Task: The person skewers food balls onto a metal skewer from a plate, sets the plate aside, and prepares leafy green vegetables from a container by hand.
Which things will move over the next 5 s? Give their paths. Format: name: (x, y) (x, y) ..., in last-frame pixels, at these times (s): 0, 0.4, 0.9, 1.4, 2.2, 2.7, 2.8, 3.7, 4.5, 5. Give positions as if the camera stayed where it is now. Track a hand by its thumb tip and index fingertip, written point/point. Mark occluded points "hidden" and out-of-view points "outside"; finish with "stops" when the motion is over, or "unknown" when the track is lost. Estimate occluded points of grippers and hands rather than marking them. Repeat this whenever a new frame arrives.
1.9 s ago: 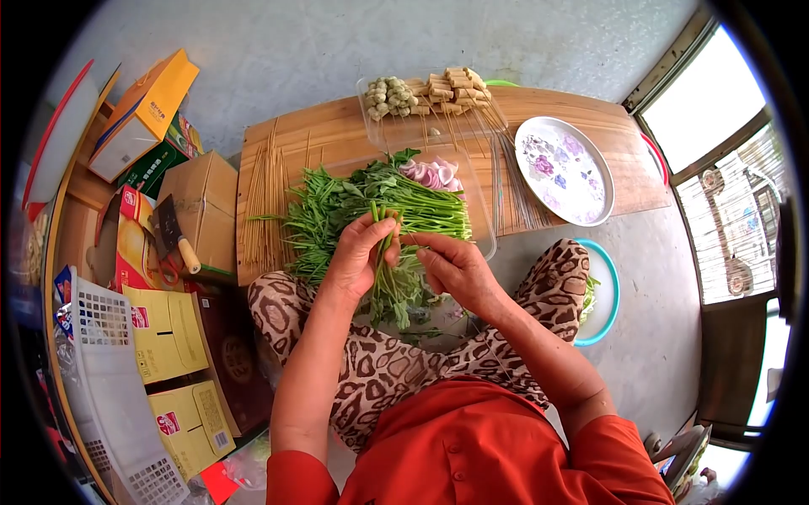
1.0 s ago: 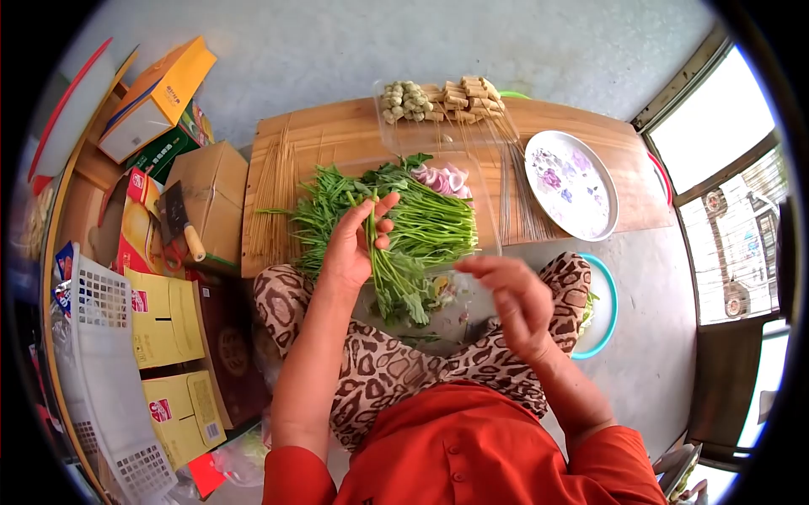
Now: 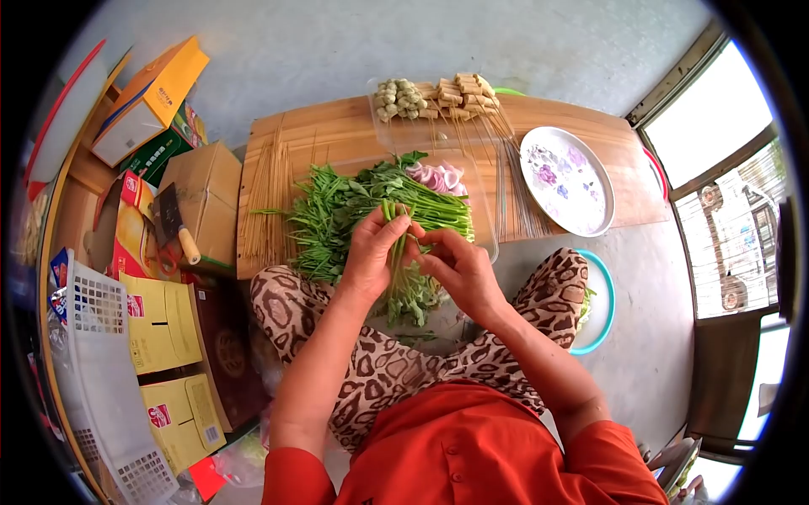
bunch of leafy green stems: (401, 265) (394, 263) (395, 267) (395, 271) (393, 266) (393, 264) (392, 264) (390, 266) (385, 271) (396, 266)
thin metal skewer: (420, 242) (425, 247) (428, 250) (425, 256) (533, 213) (444, 270) (443, 270) (436, 268) (432, 270) (433, 254)
right hand: (426, 258)/(426, 241) (437, 259)/(429, 251) (443, 259)/(432, 254) (436, 265)/(430, 255) (547, 213)/(532, 205) (465, 276)/(450, 269) (462, 278)/(446, 271) (457, 272)/(440, 267) (452, 275)/(436, 270) (457, 259)/(441, 253)

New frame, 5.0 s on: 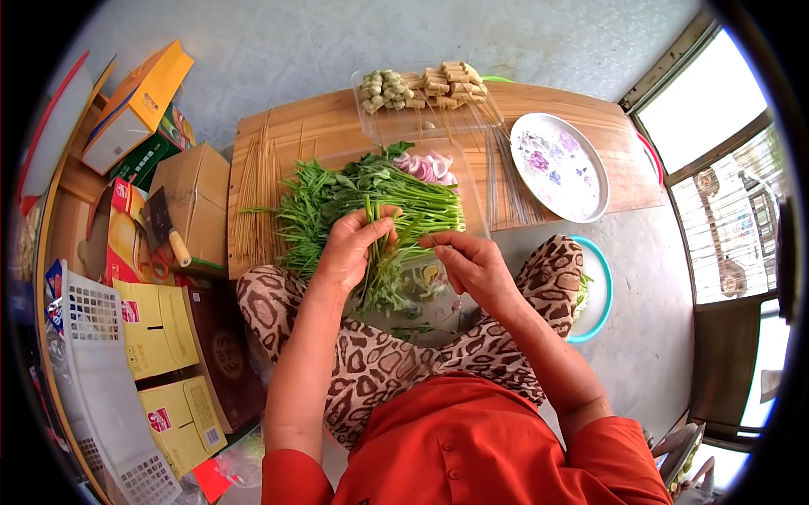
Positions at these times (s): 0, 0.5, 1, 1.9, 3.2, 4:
bunch of leafy green stems: (382, 259) (383, 259) (383, 260) (395, 254) (394, 253) (408, 246)
left hand: (387, 220)/(394, 213) (387, 218)/(389, 213) (387, 218)/(388, 214) (400, 224)/(403, 214) (381, 209)/(390, 206) (359, 196)/(372, 184)

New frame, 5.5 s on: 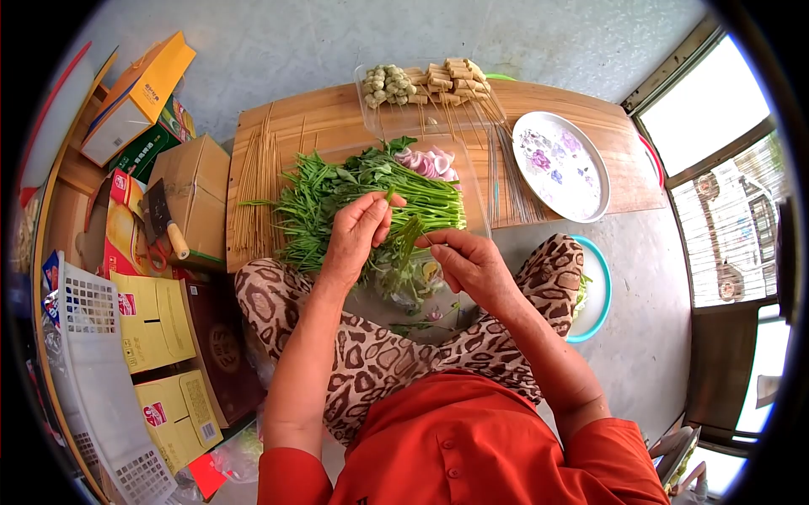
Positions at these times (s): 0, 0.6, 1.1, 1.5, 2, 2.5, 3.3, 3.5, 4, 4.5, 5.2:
bunch of leafy green stems: (404, 250) (402, 252) (403, 252) (406, 258) (398, 262) (456, 273) (489, 289) (493, 287) (485, 284) (467, 267) (431, 261)
thin metal skewer: (416, 241) (415, 243) (417, 245) (423, 245) (432, 257) (474, 277) (498, 306) (501, 305) (492, 300) (480, 276) (441, 262)
bunch of leafy green stems: hidden hidden hidden hidden hidden hidden hidden (408, 185) (346, 98) (395, 247) (394, 254)
left hand: (383, 200)/(401, 205) (387, 205)/(402, 213) (393, 214)/(405, 223) (407, 228)/(411, 231) (416, 234)/(421, 240) (435, 244)/(441, 236) (440, 200)/(444, 190) (439, 192)/(442, 181) (329, 68)/(331, 66) (399, 196)/(400, 192) (397, 211)/(399, 207)
right hand: (437, 249)/(423, 247) (438, 252)/(424, 249) (438, 251)/(424, 250) (440, 245)/(426, 250) (450, 254)/(441, 265) (487, 279)/(477, 289) (509, 305)/(498, 312) (512, 304)/(501, 311) (503, 301)/(491, 308) (495, 277)/(482, 285) (459, 262)/(448, 271)

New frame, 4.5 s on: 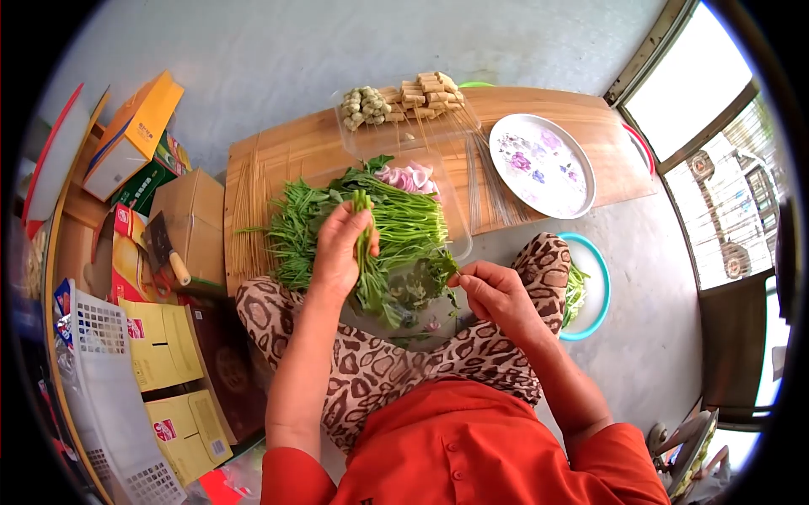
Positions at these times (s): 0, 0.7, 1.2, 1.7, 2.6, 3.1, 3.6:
bunch of leafy green stems: (436, 271) (402, 269) (405, 267) (407, 267) (409, 266) (406, 269) hidden
thin metal skewer: (450, 279) (412, 269) (414, 271) (415, 271) (418, 271) (414, 272) hidden
left hand: (367, 212)/(369, 208) (367, 225)/(370, 222) stops
right hand: (464, 279)/(453, 288) (427, 268)/(419, 277) (428, 271)/(422, 280) unknown

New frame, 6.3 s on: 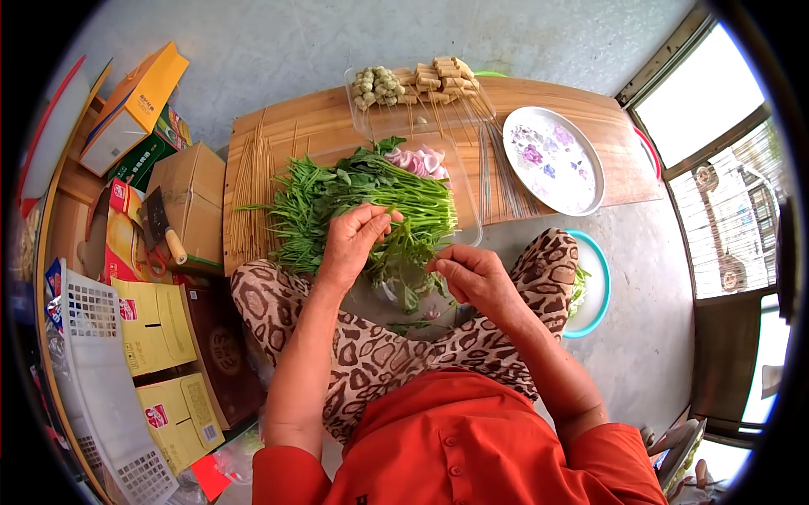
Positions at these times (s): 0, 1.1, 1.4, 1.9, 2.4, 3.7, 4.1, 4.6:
bunch of leafy green stems: hidden (422, 262) (420, 265) (422, 277) (495, 275) (477, 287) (462, 275) (443, 257)
thin metal skewer: hidden (436, 270) (433, 269) (435, 273) (490, 295) (482, 295) (472, 285) (446, 272)
bunch of leafy green stems: (397, 255) (392, 274) (397, 274) (397, 288) (475, 273) (460, 282) (448, 274) (429, 254)
bunch of leafy green stems: hidden hidden hidden hidden hidden (284, 126) (373, 257) (378, 267)
left hand: (389, 216)/(398, 219) (406, 235)/(415, 234) (412, 245)/(420, 240) (420, 264)/(427, 256) (421, 228)/(422, 215) (251, 106)/(253, 87) (370, 185)/(373, 181) (386, 217)/(388, 214)

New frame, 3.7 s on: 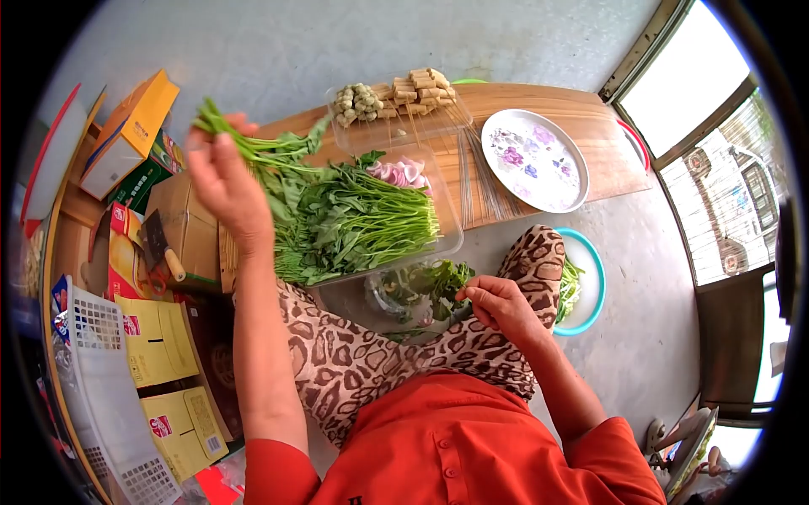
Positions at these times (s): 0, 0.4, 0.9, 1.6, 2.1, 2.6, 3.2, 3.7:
bunch of leafy green stems: (453, 285) (436, 274) (416, 259) stops
thin metal skewer: (459, 293) (446, 284) (420, 273) (417, 275) (415, 277) (417, 278) (415, 279) (411, 270)
bunch of leafy green stems: (436, 282) (423, 275) (403, 256) stops
bunch of leafy green stems: (259, 149) (350, 262) (357, 272) (366, 275) (363, 278) (364, 279) (365, 280) (371, 281)
left hand: (230, 134)/(231, 117) (343, 197)/(347, 193) (362, 225)/(364, 222) (362, 225)/(371, 219) (362, 228)/(368, 222) (363, 227)/(370, 222) (365, 228)/(373, 223) (385, 236)/(391, 235)
right hand: (471, 289)/(461, 301) (460, 281)/(449, 293) (435, 270)/(424, 282) unknown

